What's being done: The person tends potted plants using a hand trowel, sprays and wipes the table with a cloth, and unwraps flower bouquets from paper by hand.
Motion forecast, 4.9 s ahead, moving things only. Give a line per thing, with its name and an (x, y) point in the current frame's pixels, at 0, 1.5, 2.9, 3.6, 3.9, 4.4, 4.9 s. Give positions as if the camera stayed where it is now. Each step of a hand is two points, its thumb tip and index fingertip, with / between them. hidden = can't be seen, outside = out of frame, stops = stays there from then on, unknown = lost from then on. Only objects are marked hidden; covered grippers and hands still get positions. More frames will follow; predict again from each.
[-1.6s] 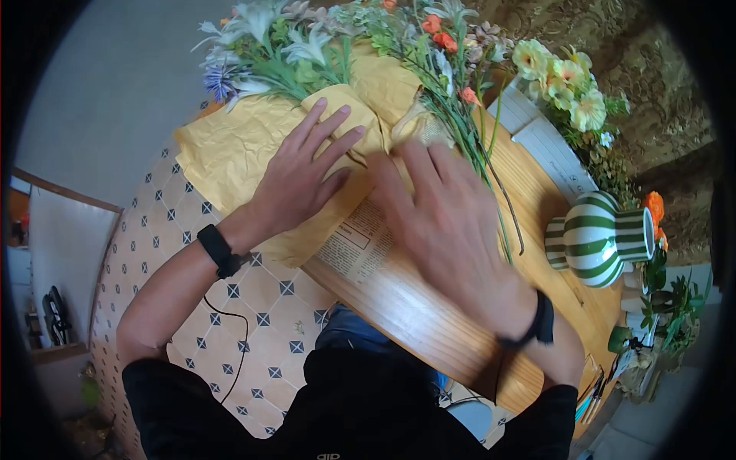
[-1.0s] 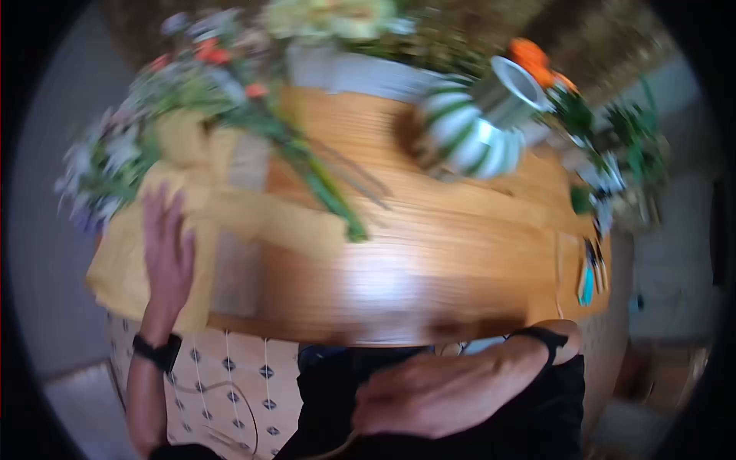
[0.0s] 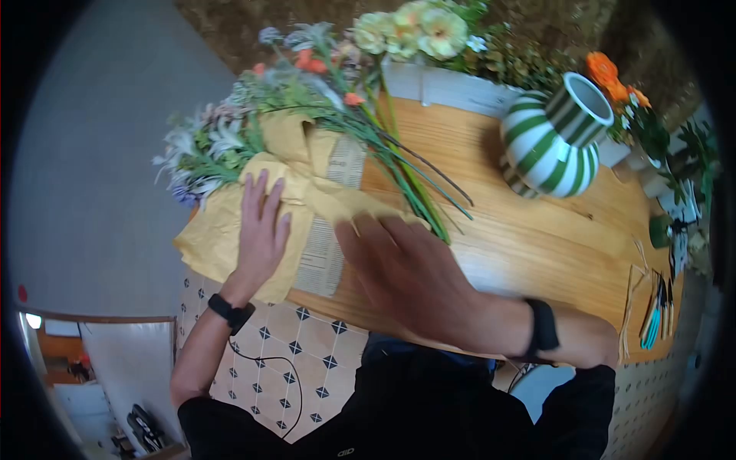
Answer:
white lily and purple flower bouquet: (213, 159) (134, 87) (150, 168) (161, 161) (160, 161) (160, 156) (138, 120)
yellow wrapping paper sheet: (322, 195) (241, 156) (269, 197) (276, 198) (279, 199) (281, 195) (272, 190)
yellow wrapping paper sheet: (236, 224) (236, 224) (242, 173) (236, 168) (197, 213) stops
small orange flower bouquet: (345, 109) (345, 109) (345, 109) (334, 87) (320, 83) (300, 107) (300, 107)
left hand: (283, 214)/(280, 181) (247, 190)/(265, 176) (257, 190)/(252, 176) (262, 189)/(268, 181) (262, 188)/(264, 176) (267, 183)/(265, 170) (242, 182)/(247, 157)
right hand: (378, 274)/(360, 231) (266, 210)/(255, 156) (316, 131)/(315, 120) (320, 112)/(295, 94) (319, 79)/(305, 51) (317, 143)/(305, 134) (246, 144)/(259, 126)

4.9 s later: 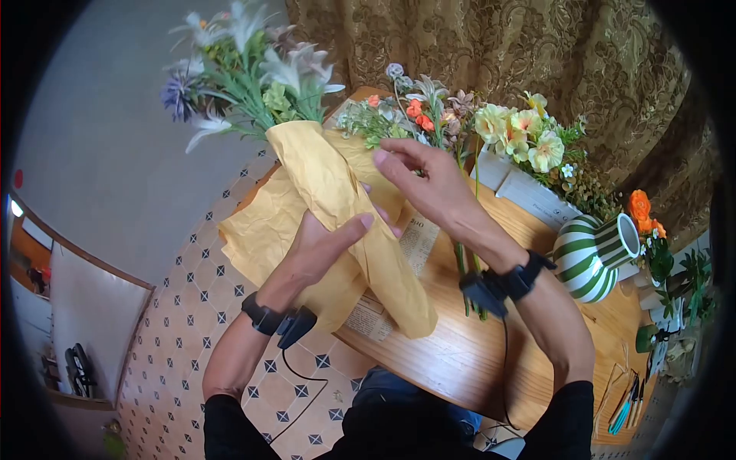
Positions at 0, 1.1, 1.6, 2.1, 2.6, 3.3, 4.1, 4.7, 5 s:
white lily and purple flower bouquet: (259, 86) (518, 75) (640, 91) hidden (435, 46) (410, 117) stops
yellow wrapping paper sheet: (357, 224) (478, 339) (477, 334) (177, 269) (80, 339) (293, 205) (322, 221) (343, 234) (343, 234)
left hand: (370, 215)/(372, 191) (443, 357)/(454, 284) (432, 392)/(433, 396) (160, 334)/(163, 322) (224, 227)/(303, 151) (240, 229)/(239, 220) (344, 267)/(350, 229) (345, 262)/(351, 225) (349, 262)/(378, 205)
right hand: (377, 179)/(383, 164) (516, 199)/(433, 171) (616, 105)/(565, 84) unknown

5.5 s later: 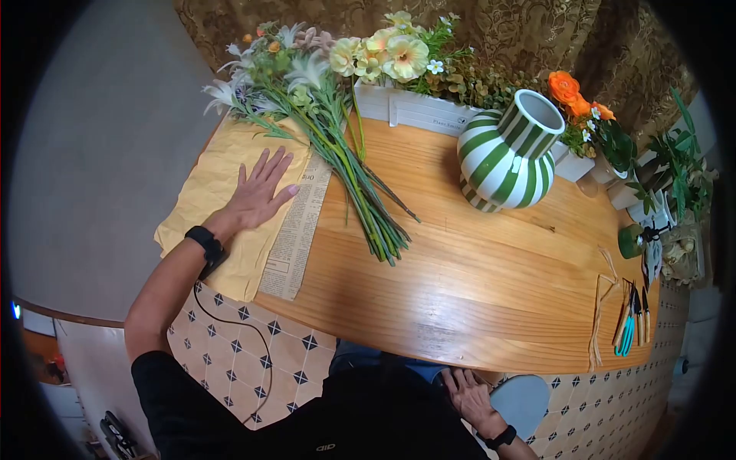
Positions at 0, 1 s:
left hand: (295, 189)/(287, 156) (278, 173)/(274, 147)
right hand: (451, 389)/(445, 372) (429, 412)/(420, 384)

